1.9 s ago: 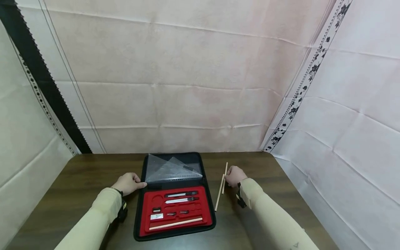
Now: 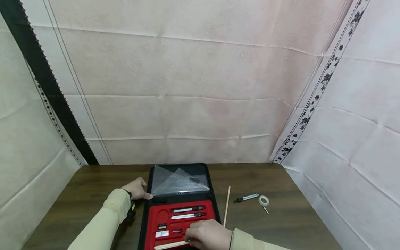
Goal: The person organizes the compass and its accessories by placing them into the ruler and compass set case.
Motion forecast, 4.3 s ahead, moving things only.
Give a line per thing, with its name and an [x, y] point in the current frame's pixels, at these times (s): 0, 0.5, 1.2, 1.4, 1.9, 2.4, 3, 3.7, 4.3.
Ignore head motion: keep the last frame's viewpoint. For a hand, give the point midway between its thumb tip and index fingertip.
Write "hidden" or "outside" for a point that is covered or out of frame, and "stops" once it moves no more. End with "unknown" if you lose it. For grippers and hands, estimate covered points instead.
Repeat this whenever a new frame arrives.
wooden pencil: [179, 244] [182, 241] [179, 233] [179, 234] [177, 234] [181, 231] [183, 231] [173, 232] [177, 229]
right hand: [185, 245] [186, 242] [183, 238] [184, 238] [181, 240] [191, 241] [191, 239] [176, 242] [221, 202]

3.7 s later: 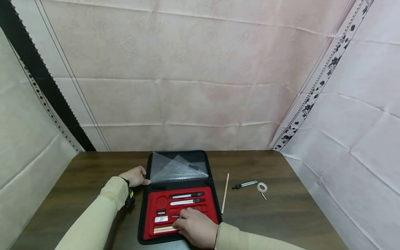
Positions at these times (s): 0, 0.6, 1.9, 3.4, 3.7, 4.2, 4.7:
wooden pencil: [170, 227] [177, 222] stops
wooden pencil: [226, 193] [225, 193] [190, 217] [183, 223] [172, 223] hidden hidden
left hand: [145, 178] [145, 178] [146, 181] [153, 175] stops
right hand: [174, 231] [219, 192] [192, 218] [185, 226] [178, 228] [166, 230] [168, 233]

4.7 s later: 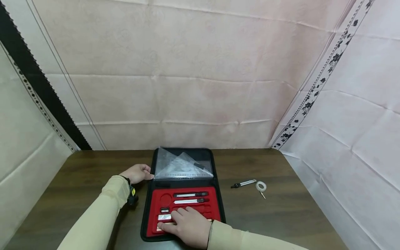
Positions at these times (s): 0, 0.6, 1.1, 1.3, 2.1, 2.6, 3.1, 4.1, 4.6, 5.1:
silver and black compass: [244, 183] [244, 183] [244, 183] [244, 183] hidden hidden [221, 176] [188, 206] stops
right hand: [165, 234] [191, 231] [205, 211] [221, 191] [233, 185] [227, 177] [225, 170] [196, 203] stops

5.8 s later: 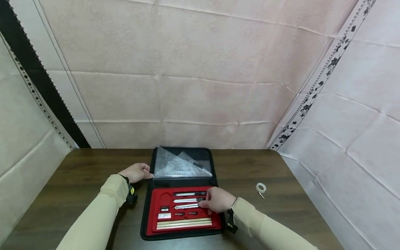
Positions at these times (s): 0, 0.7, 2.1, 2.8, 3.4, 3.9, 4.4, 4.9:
right hand: [202, 205] [204, 205] [249, 180] [257, 181] [256, 183] [221, 178] [162, 206] [156, 207]

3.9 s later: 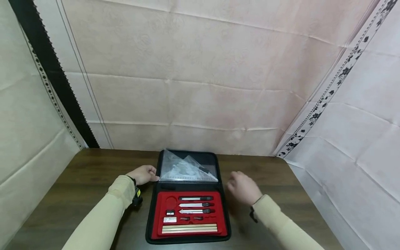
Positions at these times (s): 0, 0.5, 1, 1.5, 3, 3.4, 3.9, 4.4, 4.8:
right hand: [228, 183] [168, 209] [162, 209] [162, 214] [166, 203] [168, 205] [168, 209] [170, 214] [170, 214]

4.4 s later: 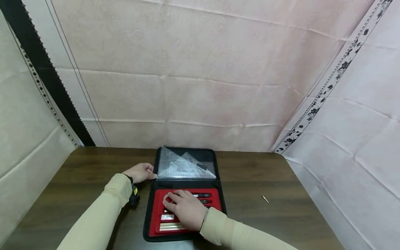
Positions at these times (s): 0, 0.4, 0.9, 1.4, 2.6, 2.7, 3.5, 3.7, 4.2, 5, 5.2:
small metal compass pin: [265, 199] [265, 199] [265, 199] [265, 199] [235, 191] [227, 193] [207, 213] hidden hidden hidden hidden
right hand: [168, 212] [168, 212] [197, 189] [256, 191] [237, 192] [226, 195] [205, 217] [207, 220] [206, 225] [203, 227] [204, 228]

